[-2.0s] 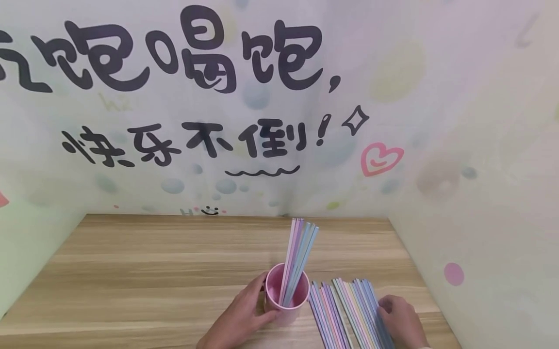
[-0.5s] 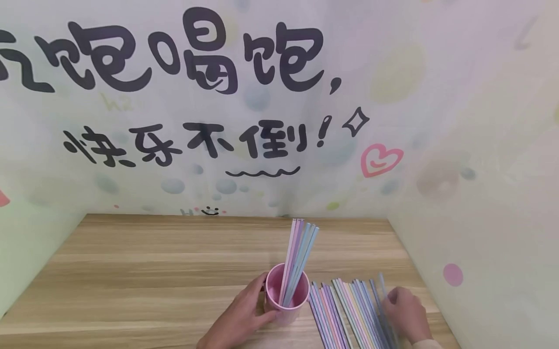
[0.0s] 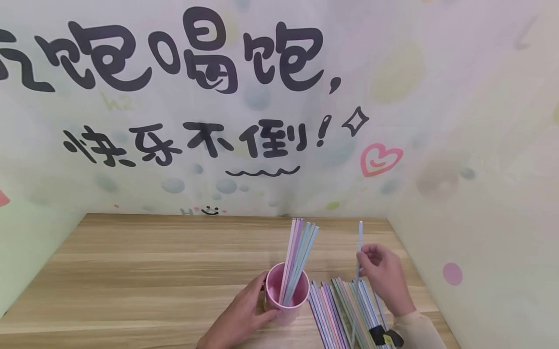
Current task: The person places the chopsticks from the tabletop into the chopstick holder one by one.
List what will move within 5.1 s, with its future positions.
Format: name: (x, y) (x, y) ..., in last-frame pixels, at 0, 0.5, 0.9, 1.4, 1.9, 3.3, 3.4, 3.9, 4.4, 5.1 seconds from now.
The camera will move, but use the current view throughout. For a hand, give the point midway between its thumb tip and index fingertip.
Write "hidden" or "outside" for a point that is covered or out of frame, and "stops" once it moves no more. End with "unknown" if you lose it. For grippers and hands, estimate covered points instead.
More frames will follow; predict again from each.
light blue chopstick: (357, 281) (340, 242) (319, 251) (306, 262) stops
periwinkle blue chopstick: (382, 314) (382, 314) (382, 314) (382, 314) hidden (382, 313) (382, 313) (387, 311) (362, 288) (333, 238)
right hand: (357, 251) (350, 223) (327, 234) (309, 254) (328, 255) (377, 304) (378, 305) (381, 299) (360, 258) (339, 223)

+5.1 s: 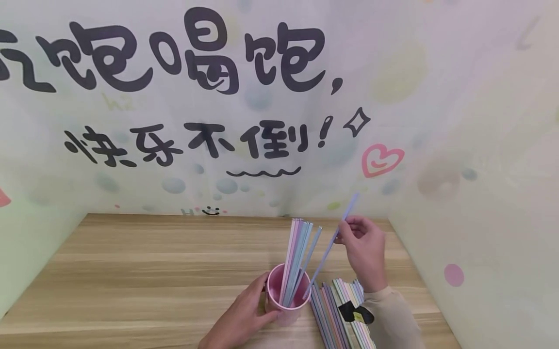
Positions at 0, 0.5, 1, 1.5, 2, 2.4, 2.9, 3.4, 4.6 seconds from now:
periwinkle blue chopstick: (335, 239) (315, 255) (304, 263) (303, 264) (303, 264) (303, 264) (303, 264) (303, 264) hidden
light blue chopstick: (376, 315) (376, 315) (376, 315) (376, 315) (376, 315) (376, 315) (376, 316) (378, 317) (337, 248)
right hand: (340, 224) (320, 239) (307, 255) (340, 263) (368, 285) (374, 299) (372, 305) (375, 307) (348, 227)

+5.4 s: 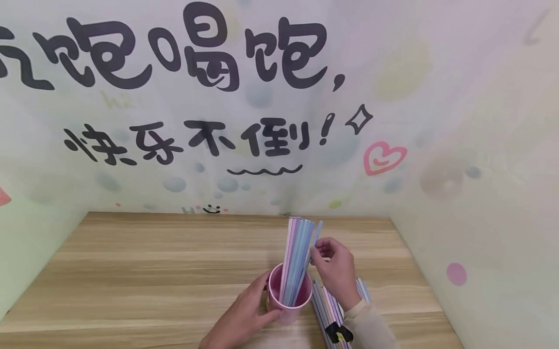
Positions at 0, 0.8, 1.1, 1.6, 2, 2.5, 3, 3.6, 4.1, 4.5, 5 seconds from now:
periwinkle blue chopstick: (374, 315) (374, 315) (374, 315) (374, 315) (374, 313) (375, 315) (377, 315) (385, 301) (363, 268) (346, 241) (317, 253)
right hand: (311, 247) (341, 268) (357, 284) (370, 302) (371, 305) (373, 305) (373, 307) (381, 281) (373, 238) (359, 217) (324, 236)

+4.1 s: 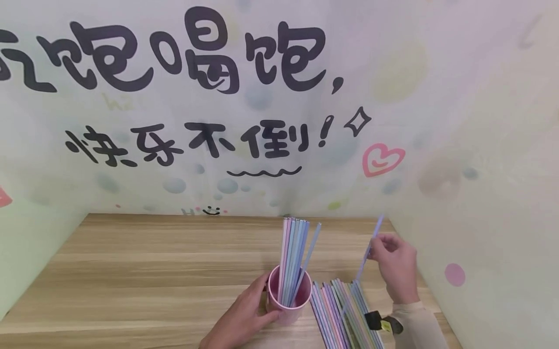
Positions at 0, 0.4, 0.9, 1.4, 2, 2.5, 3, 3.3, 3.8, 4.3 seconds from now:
periwinkle blue chopstick: (362, 269) (344, 242) (316, 254) (308, 263) stops
pale green chopstick: (369, 315) (369, 315) (369, 315) (369, 315) (369, 315) (369, 315) (372, 316) (375, 317) (382, 312) (360, 285)
right hand: (371, 238) (357, 218) (323, 236) (313, 251) (352, 279) (364, 294) (366, 302) (369, 304) (377, 291) (368, 248)

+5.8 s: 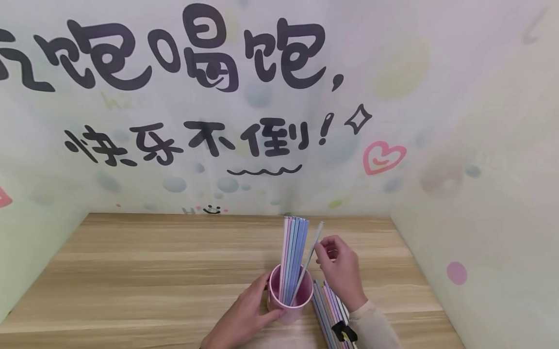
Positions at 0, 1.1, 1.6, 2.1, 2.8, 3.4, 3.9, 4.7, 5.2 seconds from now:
lavender chopstick: (367, 314) (367, 314) (367, 314) (369, 314) (378, 306) (361, 250) (322, 252) (306, 262) (305, 263)
right hand: (317, 245) (368, 305) (365, 305) (365, 305) (372, 288) (367, 228) (329, 232) (314, 252) (344, 275)

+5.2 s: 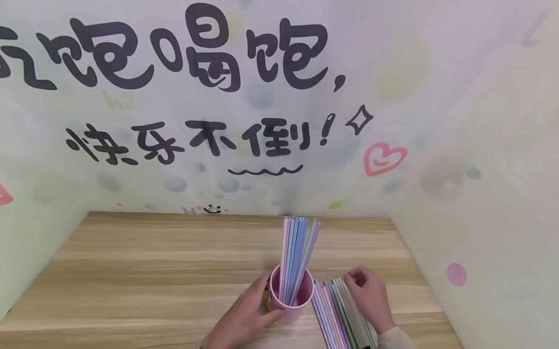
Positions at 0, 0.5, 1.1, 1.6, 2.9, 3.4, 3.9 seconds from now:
pale aqua chopstick: hidden (366, 316) (371, 314) (380, 303) (323, 250) (305, 262) (306, 264)
right hand: (345, 275) (361, 306) (365, 309) (374, 282) (329, 231) (310, 251) (329, 257)

